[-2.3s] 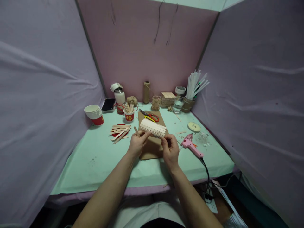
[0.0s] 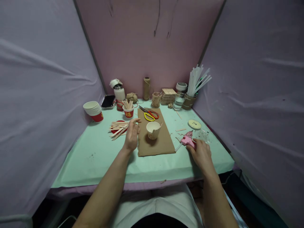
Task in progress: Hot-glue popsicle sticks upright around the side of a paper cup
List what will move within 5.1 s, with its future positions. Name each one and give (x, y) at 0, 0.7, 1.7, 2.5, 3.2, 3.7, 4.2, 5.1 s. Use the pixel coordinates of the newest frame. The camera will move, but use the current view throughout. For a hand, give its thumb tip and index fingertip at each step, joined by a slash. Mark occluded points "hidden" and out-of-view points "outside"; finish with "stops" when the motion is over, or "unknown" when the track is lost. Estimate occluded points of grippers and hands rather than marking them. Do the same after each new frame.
pink hot glue gun: (189, 141) (199, 134) (163, 142) (159, 144) (159, 145) (159, 145) (159, 145) (157, 147)
single wooden popsicle stick: (138, 135) (131, 124) (138, 129) (144, 136) (143, 135) (142, 135) (142, 134) (139, 132)
left hand: (141, 124)/(141, 121) (132, 120)/(135, 117) (140, 126)/(142, 123) (143, 132)/(145, 131) (143, 132)/(144, 131) (143, 132)/(144, 129) (143, 131)/(144, 129) (139, 130)/(141, 126)
right hand: (188, 144)/(191, 140) (199, 140)/(192, 136) (166, 149)/(158, 146) (161, 150)/(155, 147) (162, 151)/(155, 149) (162, 152)/(155, 151) stops

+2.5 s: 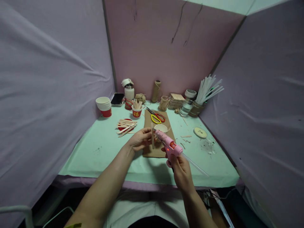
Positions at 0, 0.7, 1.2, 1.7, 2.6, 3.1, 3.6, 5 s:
pink hot glue gun: (170, 146) (169, 146) (169, 147) (169, 147) (167, 149) (166, 150) (166, 153) (193, 150)
single wooden popsicle stick: (152, 136) (152, 136) (151, 135) (151, 135) (149, 132) (148, 131) (147, 129) (150, 134)
left hand: (153, 133)/(154, 132) (153, 132)/(153, 131) (153, 132)/(153, 130) (153, 132)/(153, 130) (149, 129)/(150, 127) (148, 128)/(149, 126) (148, 126)/(147, 125) (151, 128)/(148, 125)
right hand: (170, 152)/(162, 149) (171, 154)/(162, 151) (171, 154)/(162, 153) (171, 154)/(162, 153) (170, 156)/(161, 153) (169, 157)/(161, 156) (168, 160)/(161, 157) (194, 157)/(193, 150)

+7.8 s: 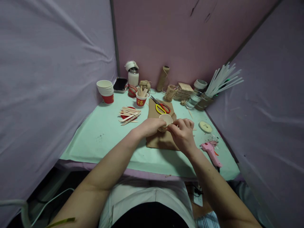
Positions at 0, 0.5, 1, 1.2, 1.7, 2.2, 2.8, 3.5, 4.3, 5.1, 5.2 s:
left hand: (164, 127)/(163, 130) (164, 128)/(162, 131) (163, 128)/(162, 130) (163, 127)/(162, 130) (164, 128)/(162, 130) (161, 127)/(160, 129) (162, 128)/(163, 130) (163, 128)/(164, 130) (166, 122)/(163, 124) (160, 128)/(161, 124) (161, 124)/(161, 116)
right hand: (169, 126)/(168, 129) (169, 124)/(169, 127) (172, 123)/(170, 125) (172, 122)/(169, 123) (176, 122)/(173, 118) (168, 128)/(168, 121) (167, 122)/(165, 123) (167, 121)/(166, 124) (172, 121)/(171, 117) (160, 132)/(162, 119) (162, 130)/(163, 118)

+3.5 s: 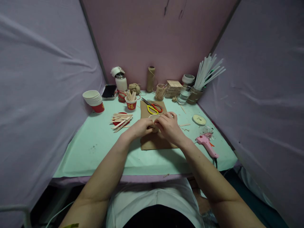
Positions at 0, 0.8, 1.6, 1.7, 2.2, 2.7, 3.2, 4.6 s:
paper cup with popsicle sticks glued on: (154, 123) (155, 122) (152, 122) (154, 120) (162, 117) (162, 117) (163, 116) (157, 121)
left hand: (154, 130)/(156, 131) (155, 124)/(153, 125) (151, 130)/(152, 125) (151, 126)/(151, 117) (157, 124)/(157, 125) (155, 124)/(155, 125) (157, 124)/(154, 125) (159, 128)/(159, 118)
right hand: (156, 122)/(156, 125) (162, 121)/(161, 117) (152, 134)/(153, 121) (153, 132)/(154, 119) (157, 127)/(161, 114) (160, 125)/(160, 116) (160, 125)/(161, 115) (158, 131)/(156, 120)

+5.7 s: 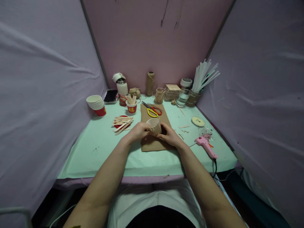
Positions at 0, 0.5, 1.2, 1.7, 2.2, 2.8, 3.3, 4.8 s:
paper cup with popsicle sticks glued on: (154, 126) (154, 126) (150, 121) (150, 122) (151, 122) (152, 121) (159, 115) (154, 124)
left hand: (151, 134)/(154, 136) (153, 134)/(154, 136) (154, 124)/(152, 124) (155, 124)/(153, 124) (156, 125)/(155, 125) (153, 120)/(149, 125) (149, 117)/(145, 114) (160, 132)/(154, 118)
right hand: (156, 136)/(155, 124) (156, 136)/(155, 124) (156, 130)/(158, 120) (155, 130)/(158, 123) (157, 128)/(159, 122) (158, 127)/(160, 121) (166, 121)/(166, 120) (155, 130)/(158, 121)

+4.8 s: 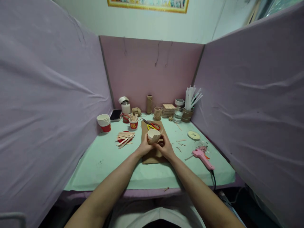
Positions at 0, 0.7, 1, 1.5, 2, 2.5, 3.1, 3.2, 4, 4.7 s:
left hand: (159, 144)/(153, 132) (154, 150)/(153, 133) unknown
right hand: (154, 142)/(157, 135) (153, 147)/(155, 135) (155, 145)/(157, 136) (157, 143)/(157, 135) (157, 143)/(157, 136) (159, 139)/(161, 133) (160, 139)/(163, 133) (160, 139)/(162, 133) (162, 138)/(162, 131) (158, 142)/(160, 133)

